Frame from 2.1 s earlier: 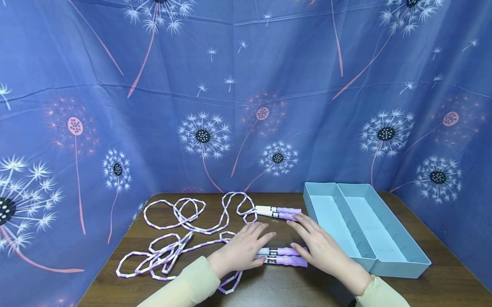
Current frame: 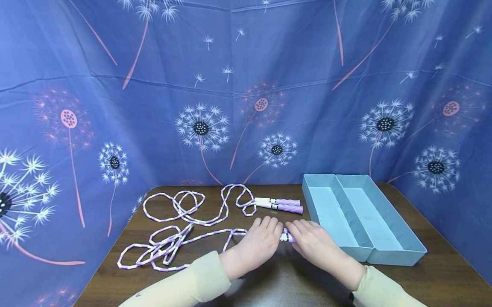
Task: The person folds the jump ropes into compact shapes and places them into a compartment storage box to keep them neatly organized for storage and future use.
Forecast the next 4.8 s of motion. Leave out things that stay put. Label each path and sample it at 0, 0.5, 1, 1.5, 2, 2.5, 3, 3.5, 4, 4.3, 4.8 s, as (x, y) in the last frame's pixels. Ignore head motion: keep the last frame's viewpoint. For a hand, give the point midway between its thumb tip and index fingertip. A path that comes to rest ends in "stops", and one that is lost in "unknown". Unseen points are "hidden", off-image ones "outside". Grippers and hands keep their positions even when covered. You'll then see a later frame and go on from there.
purple and white beaded jump rope: (284, 235) (282, 236) (283, 235) (285, 225) (292, 198) (296, 181) (297, 186) (288, 203) (285, 204) (283, 204) (281, 207)
left hand: (283, 232) (277, 231) (278, 231) (269, 232) (267, 233) (267, 236) (261, 235) (271, 224) (275, 215) (286, 221) (288, 223)
right hand: (295, 234) (294, 232) (292, 234) (299, 227) (310, 200) (315, 186) (313, 191) (304, 206) (296, 218) stops

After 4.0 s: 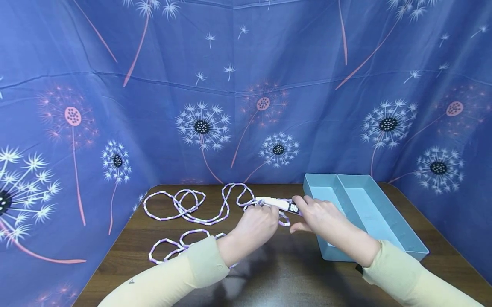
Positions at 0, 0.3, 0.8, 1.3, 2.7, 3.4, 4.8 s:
purple and white beaded jump rope: (287, 206) (284, 205) (283, 208) (282, 211) (289, 221) (283, 231) (288, 201)
left hand: (276, 216) (287, 222) (289, 224) (292, 229) (284, 211) (280, 200) (282, 216)
right hand: (297, 219) (297, 219) (298, 218) (298, 217) (298, 221) (294, 221) (301, 197)

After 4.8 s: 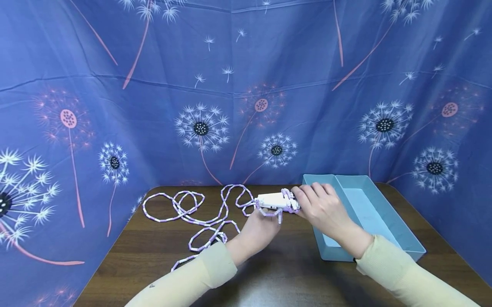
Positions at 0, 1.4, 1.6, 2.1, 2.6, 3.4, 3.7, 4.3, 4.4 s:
purple and white beaded jump rope: (287, 201) (290, 216) (289, 218) (283, 225) (280, 222) (279, 220) (277, 221) (281, 215) (283, 210)
left hand: (281, 216) (282, 219) (280, 216) (277, 205) (280, 201) (273, 200) (275, 204) unknown
right hand: (300, 197) (308, 206) (306, 207) (301, 212) (298, 211) (294, 216) (293, 217) (298, 209) (301, 207)

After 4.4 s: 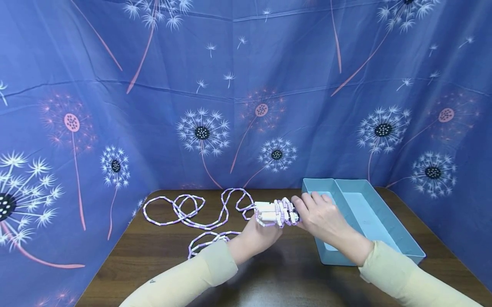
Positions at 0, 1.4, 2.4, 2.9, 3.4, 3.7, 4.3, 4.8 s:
purple and white beaded jump rope: (283, 213) (287, 216) (280, 239) (275, 247) (275, 238) (278, 225) (283, 215) (285, 209)
left hand: (283, 218) (284, 235) (274, 219) (275, 221) (278, 223) (279, 224) (279, 226) (283, 237)
right hand: (300, 210) (306, 213) (300, 229) (290, 236) (286, 233) (291, 223) (298, 214) (301, 209)

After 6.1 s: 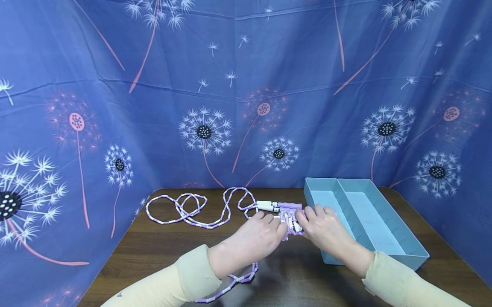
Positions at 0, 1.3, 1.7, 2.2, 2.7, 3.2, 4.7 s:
purple and white beaded jump rope: (290, 223) (280, 248) (279, 250) (282, 233) (282, 216) (286, 211) (285, 216)
left hand: (285, 233) (279, 221) (281, 216) (279, 215) unknown
right hand: (310, 220) (298, 236) (298, 237) (299, 222) (301, 212) (305, 210) (304, 217)

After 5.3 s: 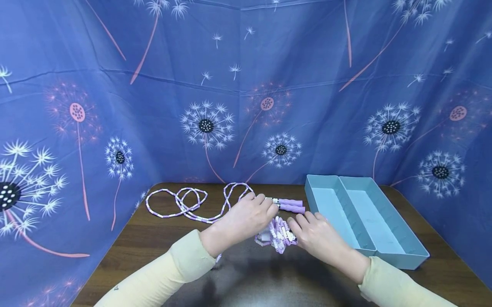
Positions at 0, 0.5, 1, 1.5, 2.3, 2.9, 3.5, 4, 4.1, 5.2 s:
purple and white beaded jump rope: (280, 235) (271, 257) (272, 256) (282, 240) (296, 208) (299, 197) (297, 207) (293, 216) (292, 221) (284, 252)
left hand: (274, 210) (276, 202) (279, 207) (282, 209) (284, 220) (280, 225) (282, 232) (284, 226) (284, 223) (284, 218)
right hand: (298, 229) (291, 242) (291, 241) (299, 227) (312, 207) (318, 199) (316, 207) (311, 217) (310, 220) (301, 241)

